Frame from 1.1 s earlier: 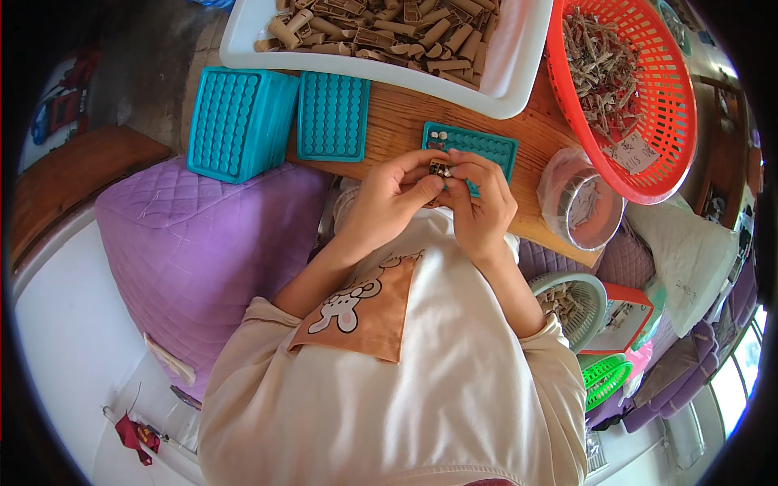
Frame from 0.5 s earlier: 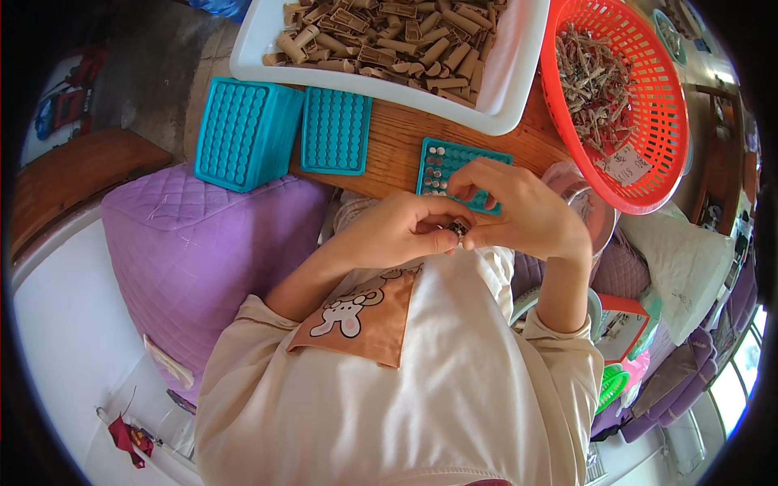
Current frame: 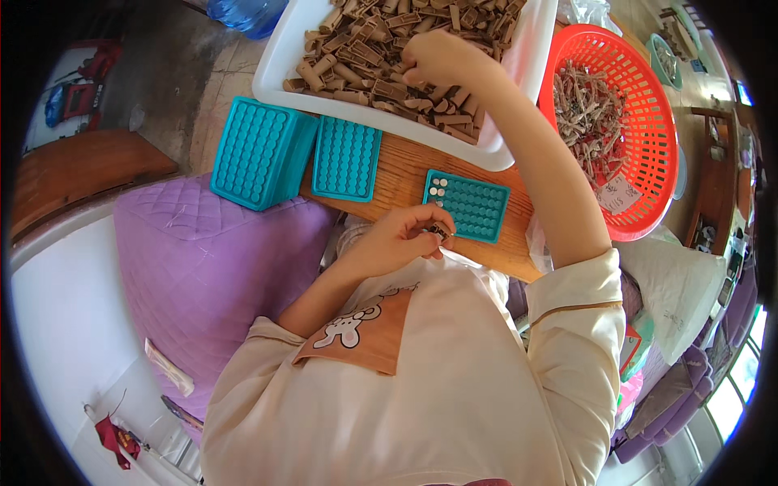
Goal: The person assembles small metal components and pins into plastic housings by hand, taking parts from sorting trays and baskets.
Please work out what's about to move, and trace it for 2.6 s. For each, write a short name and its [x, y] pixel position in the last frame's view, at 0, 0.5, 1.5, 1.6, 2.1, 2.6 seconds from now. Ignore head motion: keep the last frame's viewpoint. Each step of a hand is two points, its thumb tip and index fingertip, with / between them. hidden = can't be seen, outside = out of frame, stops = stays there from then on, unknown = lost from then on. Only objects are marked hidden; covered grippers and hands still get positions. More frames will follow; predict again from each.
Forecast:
brown plastic housing half with button batteries and metal parts: [439, 230] [429, 220] [413, 182] [415, 176] [442, 181] [457, 188]
plain brown plastic housing cover: hidden hidden [524, 98] [518, 149] [471, 184] [471, 191]
left hand: [438, 242]/[452, 234] [430, 229]/[443, 222] [401, 175]/[417, 153] [400, 169]/[415, 144] [442, 199]/[439, 153] [463, 207]/[460, 165]
right hand: [412, 76]/[411, 63] [405, 64]/[409, 60] [549, 95]/[506, 76] [547, 154]/[501, 130] [471, 206]/[471, 177] [457, 209]/[472, 188]

